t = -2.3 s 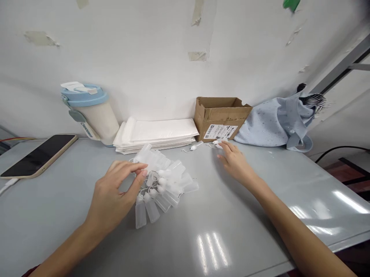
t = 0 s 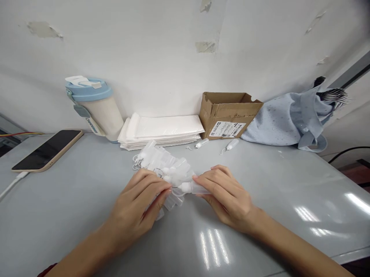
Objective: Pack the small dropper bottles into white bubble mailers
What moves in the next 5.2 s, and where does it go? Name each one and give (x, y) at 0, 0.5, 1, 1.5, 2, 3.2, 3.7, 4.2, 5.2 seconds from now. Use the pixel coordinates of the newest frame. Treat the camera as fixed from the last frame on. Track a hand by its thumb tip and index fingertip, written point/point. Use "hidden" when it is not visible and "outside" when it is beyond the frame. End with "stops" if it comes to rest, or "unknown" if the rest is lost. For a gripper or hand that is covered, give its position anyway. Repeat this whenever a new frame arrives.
small translucent dropper bottle: (194, 188) (193, 190) (193, 195) (193, 199) (192, 197) (191, 200) (160, 205) (161, 210) (161, 210)
small translucent dropper bottle: (232, 144) (232, 144) (232, 144) (232, 144) (232, 144) (232, 144) (232, 144) (232, 144) (210, 161)
left hand: (166, 190)/(175, 190) (166, 192)/(176, 192) (166, 197)/(178, 200) (169, 201)/(180, 206) (170, 199)/(177, 198) (171, 204)/(182, 207) (142, 190)/(138, 202) (145, 174)/(137, 186) (155, 175)/(158, 169)
right hand: (205, 189)/(192, 182) (203, 191)/(191, 184) (202, 198)/(191, 190) (202, 200)/(190, 193) (200, 197)/(193, 191) (200, 198)/(188, 192) (223, 152)/(220, 143) (231, 156)/(220, 148) (219, 164)/(206, 156)

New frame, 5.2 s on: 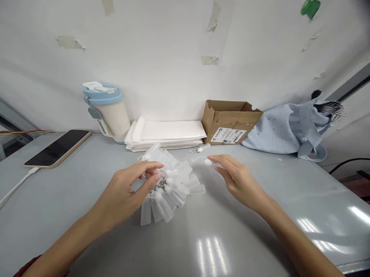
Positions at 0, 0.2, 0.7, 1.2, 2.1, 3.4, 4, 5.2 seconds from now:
small translucent dropper bottle: (212, 163) (200, 175) (194, 184) (191, 187) (192, 187) (191, 188) stops
left hand: (159, 175)/(162, 170) (164, 184)/(173, 172) (168, 190)/(174, 193) (169, 191)/(175, 194) (170, 190)/(176, 194) (173, 195)/(178, 201) (174, 196)/(179, 201) (175, 197)/(180, 198)
right hand: (220, 168)/(207, 160) (216, 183)/(195, 172) (214, 192)/(189, 181) (212, 196)/(187, 184) (214, 196)/(188, 184) (217, 196)/(189, 185) (214, 196)/(188, 188) (213, 199)/(188, 187)

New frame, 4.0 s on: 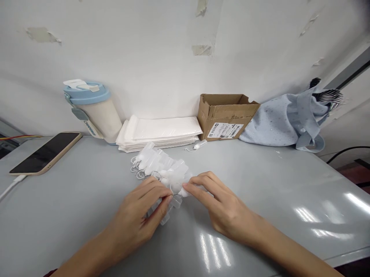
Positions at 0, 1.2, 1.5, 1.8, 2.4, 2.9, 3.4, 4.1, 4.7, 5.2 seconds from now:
small translucent dropper bottle: (185, 192) (186, 191) (184, 195) (183, 198) (166, 200) (160, 211) (162, 223) stops
small translucent dropper bottle: (200, 145) (200, 145) (200, 145) (200, 145) (200, 145) (200, 145) (201, 147) (191, 176) (183, 188) (180, 194)
left hand: (168, 197)/(174, 203) (170, 198)/(175, 200) (169, 200)/(178, 204) (168, 202)/(178, 206) (143, 190)/(145, 199) (148, 179)/(150, 181) (147, 176)/(150, 175) (156, 184)/(160, 169) (156, 187)/(161, 185) (157, 187)/(161, 194)
right hand: (211, 195)/(183, 188) (210, 198)/(183, 188) (208, 200)/(181, 191) (203, 200)/(178, 194) (204, 162)/(202, 146) (210, 152)/(199, 143) (206, 151)/(200, 146) (203, 178)/(195, 169) (200, 193)/(191, 184) (196, 200)/(186, 191)

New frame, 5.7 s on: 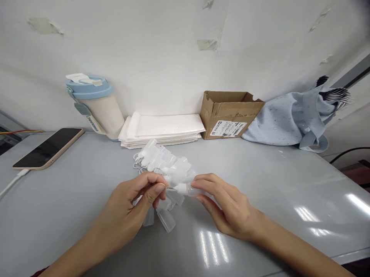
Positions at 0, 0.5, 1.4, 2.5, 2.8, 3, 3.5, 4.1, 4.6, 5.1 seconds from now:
small translucent dropper bottle: (190, 189) (190, 190) (190, 190) (187, 190) (186, 186) (186, 188) (185, 189) (188, 184) (188, 188) (180, 185)
left hand: (162, 184)/(164, 194) (163, 184)/(165, 196) (164, 184)/(164, 196) (167, 186)/(168, 192) (162, 183)/(162, 190) (164, 185)/(164, 192) (166, 186)/(166, 196) (162, 185)/(166, 185) (165, 188)/(168, 195) (155, 182)/(156, 188)
right hand: (201, 197)/(191, 186) (202, 197)/(191, 188) (202, 199)/(189, 190) (198, 199)/(187, 189) (197, 197)/(190, 183) (198, 198)/(190, 183) (197, 199)/(189, 185) (199, 191)/(192, 178) (200, 195)/(192, 183) (196, 195)/(189, 181)

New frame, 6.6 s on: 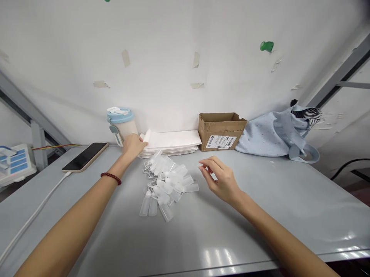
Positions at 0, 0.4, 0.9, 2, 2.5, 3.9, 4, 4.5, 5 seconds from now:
white bubble mailer: (172, 138) (173, 135) (171, 138) (204, 177) (219, 172) (215, 179) (214, 180) (216, 178) (217, 176)
left hand: (148, 142)/(144, 139) (146, 134)/(143, 132) (136, 132)/(136, 134) (180, 178)/(177, 188) (163, 191)/(171, 184) (173, 176)/(176, 172) (176, 178)/(179, 178) (171, 175)/(174, 176) (176, 195)/(173, 205)
right hand: (204, 167)/(198, 165) (208, 165)/(202, 165) (214, 159)/(214, 148) (201, 183)/(194, 164) (214, 178)/(205, 162) (207, 184)/(200, 161) (207, 184)/(199, 160) (209, 183)/(202, 160) (211, 181)/(203, 160)

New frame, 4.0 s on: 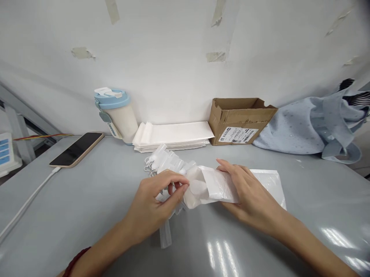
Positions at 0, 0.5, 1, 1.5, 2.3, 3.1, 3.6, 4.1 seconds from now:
small translucent dropper bottle: (176, 229) (176, 229) (181, 230) (183, 182) (199, 187) hidden hidden hidden
white bubble mailer: (235, 187) (237, 184) (238, 182) (237, 183) (236, 188) (249, 173) (245, 176) (240, 181)
small translucent dropper bottle: hidden hidden hidden hidden hidden (184, 180) (186, 178) (182, 170)
left hand: (185, 185)/(189, 184) (179, 180)/(182, 180) (185, 205)/(181, 218) (164, 180)/(166, 188) (182, 187)/(187, 192) (174, 180)/(178, 171) (176, 182)/(178, 180) (170, 175)/(170, 173)
right hand: (224, 192)/(216, 161) (227, 189)/(220, 161) (228, 187)/(220, 160) (227, 189)/(218, 163) (223, 192)/(216, 166) (234, 177)/(232, 153) (230, 181)/(227, 156) (227, 187)/(219, 163)

